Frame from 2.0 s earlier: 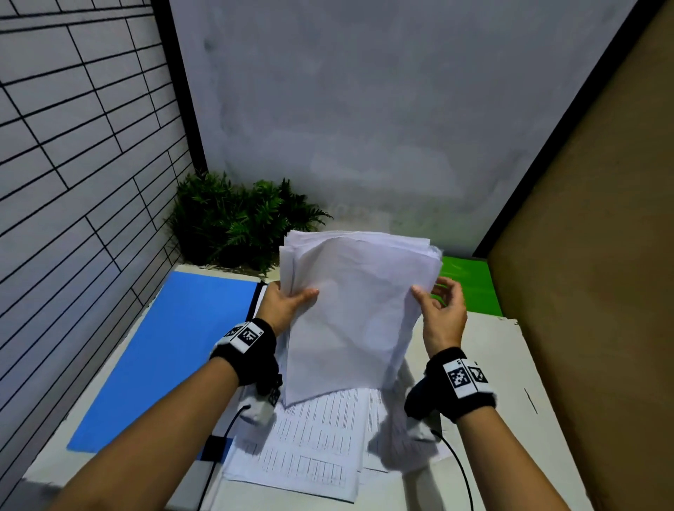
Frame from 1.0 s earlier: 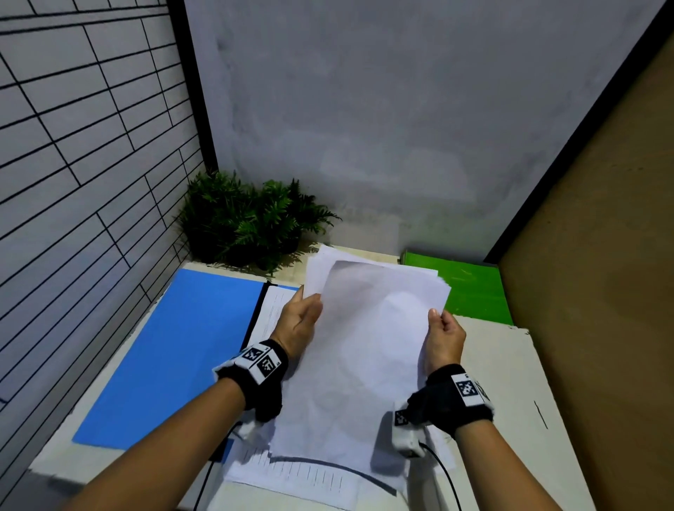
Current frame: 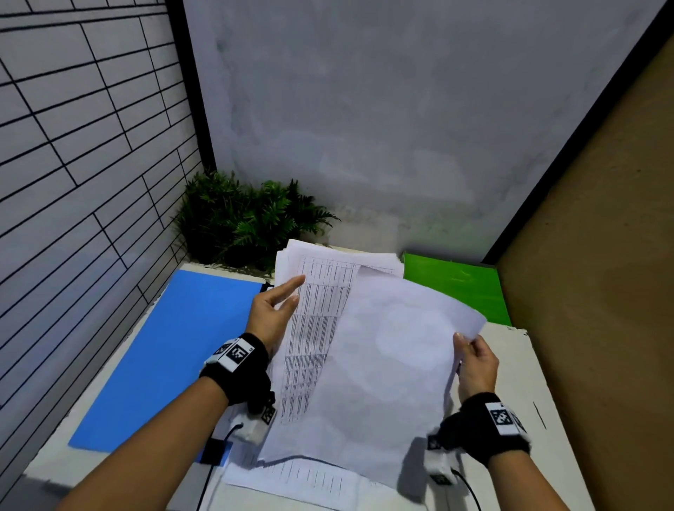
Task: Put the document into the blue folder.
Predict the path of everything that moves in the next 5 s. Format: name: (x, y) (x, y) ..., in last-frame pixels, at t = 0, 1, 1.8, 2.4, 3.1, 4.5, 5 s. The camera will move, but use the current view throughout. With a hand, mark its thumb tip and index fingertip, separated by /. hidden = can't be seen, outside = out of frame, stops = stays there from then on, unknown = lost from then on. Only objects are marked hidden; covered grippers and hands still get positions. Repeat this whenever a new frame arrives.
stack of printed papers: (335, 342) (352, 301) (356, 331) (420, 330) (421, 358) (395, 326) (383, 344)
loose printed sheets: (295, 482) (295, 482) (295, 482) (295, 482) (267, 379) (369, 343) hidden
left hand: (297, 296)/(301, 275) (332, 277)/(333, 265) (327, 319)/(312, 304) (260, 378)/(238, 354) (305, 384)/(274, 362) (327, 312)/(326, 298) (340, 330)/(330, 297)
right hand: (455, 339)/(452, 336) (318, 305)/(327, 294) (383, 335)/(389, 323) (441, 355)/(446, 353) (448, 382)/(450, 381) (451, 320)/(426, 314) (409, 360)/(416, 339)

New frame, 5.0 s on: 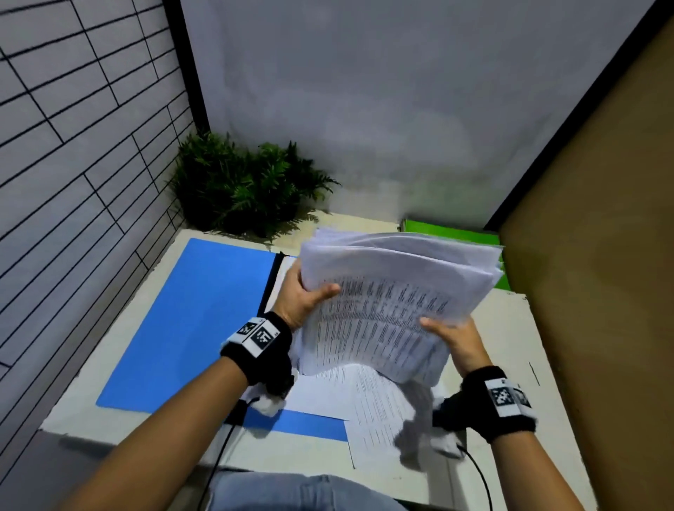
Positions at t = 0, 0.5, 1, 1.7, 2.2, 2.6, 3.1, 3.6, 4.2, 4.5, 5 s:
stack of printed papers: (388, 303) (474, 300) (487, 309) (489, 309) (485, 282) (407, 272) (381, 291) (364, 302) (360, 303) (356, 300) (360, 295)
printed paper sheet: (316, 392) (320, 338) (368, 350) (370, 349) (358, 224) (390, 240) hidden hidden hidden hidden hidden
printed paper sheet: (384, 419) (384, 419) (384, 419) (384, 437) (398, 370) hidden hidden hidden hidden hidden hidden
left hand: (347, 287)/(335, 257) (285, 346)/(268, 322) (324, 352)/(315, 348) (337, 358)/(328, 354) (320, 251)/(318, 246) (350, 262)/(347, 239) (357, 248)/(338, 220) (334, 275)/(325, 241) (337, 274)/(330, 253) (327, 267)/(317, 253) (325, 267)/(320, 228)
right hand: (413, 319)/(420, 299) (495, 317)/(496, 319) (498, 331)/(504, 341) (498, 331)/(505, 340) (483, 294)/(484, 289) (482, 243)/(451, 244) (419, 276)/(427, 260) (434, 254)/(457, 227) (337, 247)/(357, 178) (417, 252)/(428, 244) (417, 257)/(430, 234)

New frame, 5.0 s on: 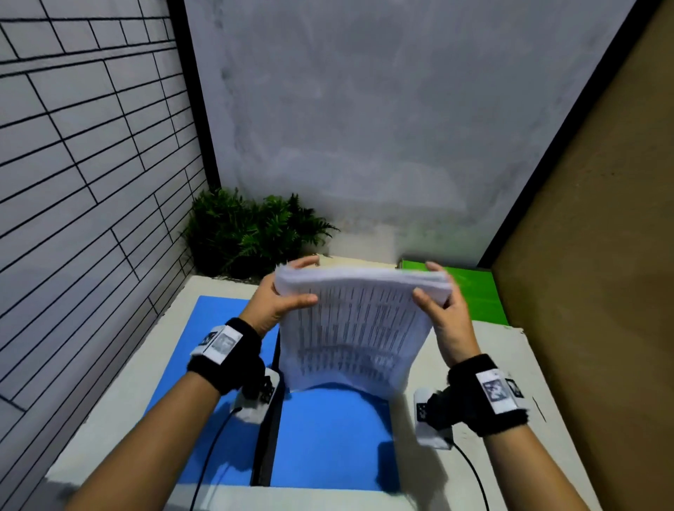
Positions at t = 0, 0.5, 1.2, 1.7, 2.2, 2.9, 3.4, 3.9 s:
stack of printed papers: (356, 329) (359, 331) (351, 328) (355, 327) (364, 340) (356, 352) stops
left hand: (323, 303)/(319, 269) (326, 322)/(324, 293) (322, 312)/(321, 299) (328, 330)/(324, 309) (324, 331)/(319, 307) (320, 325)/(317, 302) (320, 326)/(325, 303) (316, 327)/(323, 305)
right hand: (406, 293)/(417, 272) (402, 298)/(429, 262) (386, 299)/(405, 241) (382, 330)/(388, 309) (402, 334)/(407, 317) (428, 305)/(429, 307) (438, 313)/(441, 315) (440, 332)/(431, 322)

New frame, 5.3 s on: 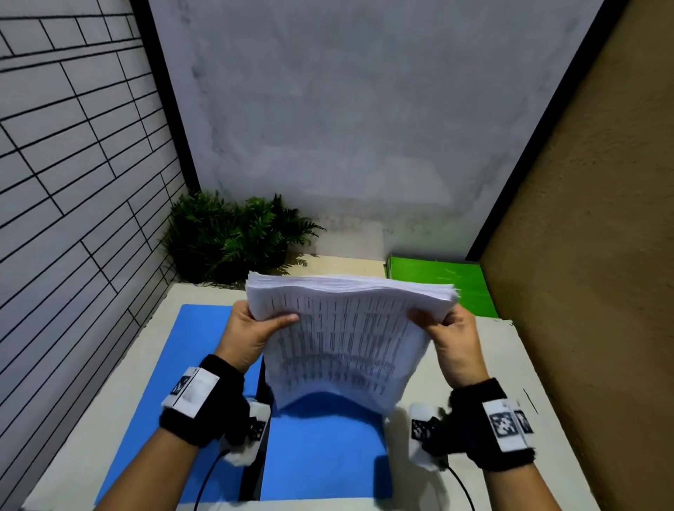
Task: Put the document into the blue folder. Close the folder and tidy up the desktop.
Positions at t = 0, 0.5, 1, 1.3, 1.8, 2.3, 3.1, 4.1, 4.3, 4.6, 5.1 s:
stack of printed papers: (345, 339) (342, 350) (331, 357) (324, 357) (325, 351) (331, 351) (343, 348) stops
left hand: (296, 329)/(297, 301) (293, 338)/(302, 309) (300, 342)/(306, 319) (302, 339)/(306, 311) (300, 342)/(303, 310) (298, 330)/(302, 311) (305, 341)/(311, 310) (333, 318)/(307, 260) (329, 309)/(296, 255) (328, 316)/(291, 253) (312, 344)/(303, 313)
right hand: (406, 317)/(410, 302) (394, 332)/(404, 309) (318, 337)/(333, 264) (287, 330)/(292, 255) (303, 340)/(289, 266) (397, 311)/(414, 304) (375, 349)/(391, 331) (386, 339)/(392, 321) (385, 341)/(392, 321) (386, 339)/(392, 321) (379, 345)/(390, 323)

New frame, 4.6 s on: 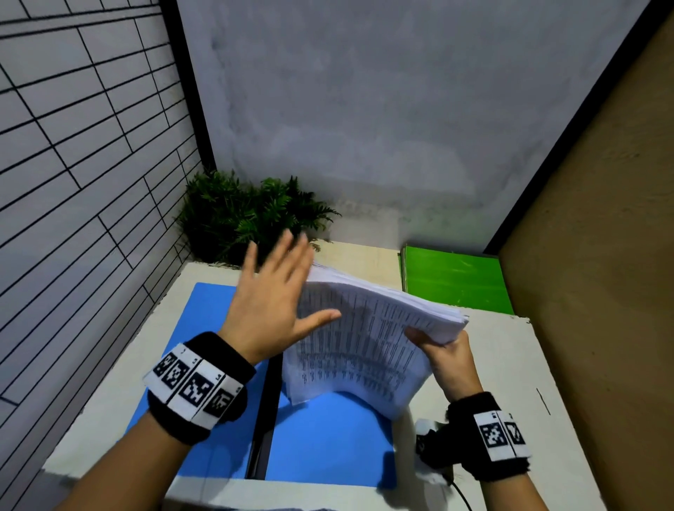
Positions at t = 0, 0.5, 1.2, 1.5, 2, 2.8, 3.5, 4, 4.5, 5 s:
stack of printed papers: (361, 339) (361, 337) (369, 319) (375, 306) (350, 336) (332, 373) hidden hidden hidden hidden
blue folder: (269, 387) (269, 387) (269, 387) (269, 387) (269, 387) (201, 369) (325, 374) (319, 374) (350, 378) (447, 385)
left hand: (345, 307)/(308, 239) (326, 333)/(317, 300) (331, 337)/(326, 320) (329, 302)/(323, 311) (286, 356)/(280, 347) (177, 362)/(173, 363) (290, 391)/(274, 366) (295, 397)/(262, 363) (313, 398)/(290, 357) (395, 406)/(380, 376)
right hand: (401, 332)/(409, 314) (395, 338)/(406, 316) (394, 352)/(396, 340) (392, 351)/(397, 351) (384, 375)/(386, 363) (365, 408)/(372, 398) (358, 400)/(367, 412) (360, 386)/(374, 389) (393, 400)/(395, 393) (493, 417)/(498, 412)

